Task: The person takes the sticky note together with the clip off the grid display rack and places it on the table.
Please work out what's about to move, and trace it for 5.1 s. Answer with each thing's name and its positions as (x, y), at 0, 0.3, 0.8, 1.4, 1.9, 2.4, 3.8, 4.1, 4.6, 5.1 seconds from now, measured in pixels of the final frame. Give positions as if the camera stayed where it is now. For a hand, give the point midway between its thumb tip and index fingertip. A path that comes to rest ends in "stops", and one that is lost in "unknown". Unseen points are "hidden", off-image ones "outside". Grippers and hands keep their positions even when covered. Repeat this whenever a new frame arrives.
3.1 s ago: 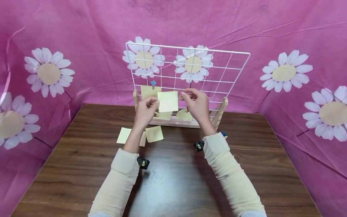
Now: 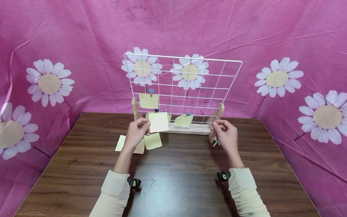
yellow sticky note: (159, 122) (158, 124) (159, 130) (159, 132) (159, 134) (160, 135) (161, 138) (161, 139) (161, 140) (161, 142)
small wooden clip: (212, 128) (215, 131) (216, 135) (219, 138) (220, 140) (221, 141) (219, 143) stops
left hand: (153, 123) (152, 125) (153, 129) (154, 132) (154, 133) (154, 135) (155, 139) stops
right hand: (218, 123) (221, 126) (223, 131) (225, 134) (226, 137) (226, 139) (226, 141) stops

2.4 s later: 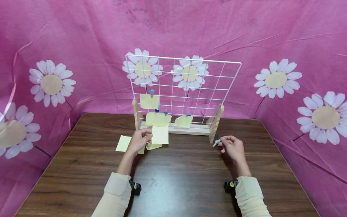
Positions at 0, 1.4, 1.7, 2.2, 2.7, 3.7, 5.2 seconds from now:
yellow sticky note: (160, 135) (161, 138) (161, 139) (161, 140) stops
left hand: (155, 135) (156, 139) (156, 139) (156, 141) (156, 140) (156, 138) (152, 120)
right hand: (226, 139) (226, 142) (225, 142) (225, 143) (224, 142) (221, 140) (202, 121)

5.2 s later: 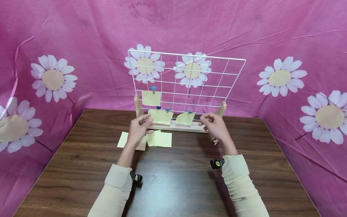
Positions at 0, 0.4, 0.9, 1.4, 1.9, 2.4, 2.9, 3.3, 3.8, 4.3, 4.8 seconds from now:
left hand: (154, 118) (153, 115) (152, 112) (150, 107) (148, 104) (144, 102) stops
right hand: (205, 119) (200, 113) (192, 108) (184, 105) (172, 99) (166, 93) (158, 89) (155, 85) stops

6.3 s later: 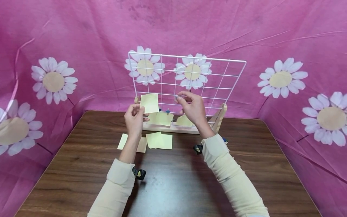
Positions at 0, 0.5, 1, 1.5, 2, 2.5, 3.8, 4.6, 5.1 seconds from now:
yellow sticky note: (150, 103) (153, 107) (158, 110) (160, 113) (161, 116) (164, 121) (167, 129) (168, 132) (168, 133)
wooden clip with light blue heart: (177, 99) (185, 103) (189, 108) (191, 112) (196, 118) (200, 123) (208, 133) (210, 135) (214, 139)
left hand: (145, 107) (148, 111) (151, 113) (154, 116) (156, 121) (160, 126) (162, 134) (163, 136) (163, 137)
right hand: (180, 96) (189, 99) (194, 103) (196, 108) (201, 115) (205, 120) (213, 129) (216, 133) (221, 135)

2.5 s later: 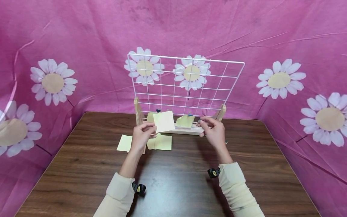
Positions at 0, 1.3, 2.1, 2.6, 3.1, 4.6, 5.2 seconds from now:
yellow sticky note: (164, 122) (166, 130) (168, 133) (167, 134) (168, 136) (167, 139) (168, 142)
wooden clip with light blue heart: (199, 124) (207, 133) (210, 136) (213, 139) (216, 142) stops
left hand: (159, 127) (161, 135) (162, 137) (163, 138) (163, 139) (163, 142) (162, 144)
right hand: (204, 120) (212, 130) (215, 133) (220, 136) (223, 139) stops

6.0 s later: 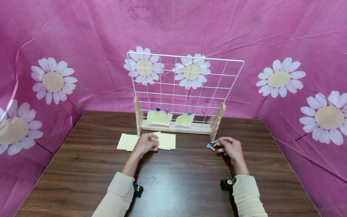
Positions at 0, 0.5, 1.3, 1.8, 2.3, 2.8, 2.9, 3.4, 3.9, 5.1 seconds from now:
left hand: (161, 142) (162, 140) (163, 137) (167, 135) (169, 131) (172, 128) (173, 128) (175, 125) (177, 124) (181, 123)
right hand: (224, 140) (222, 138) (218, 135) (214, 131) (209, 124) (205, 119) (204, 118) (198, 114) (195, 111) (193, 111)

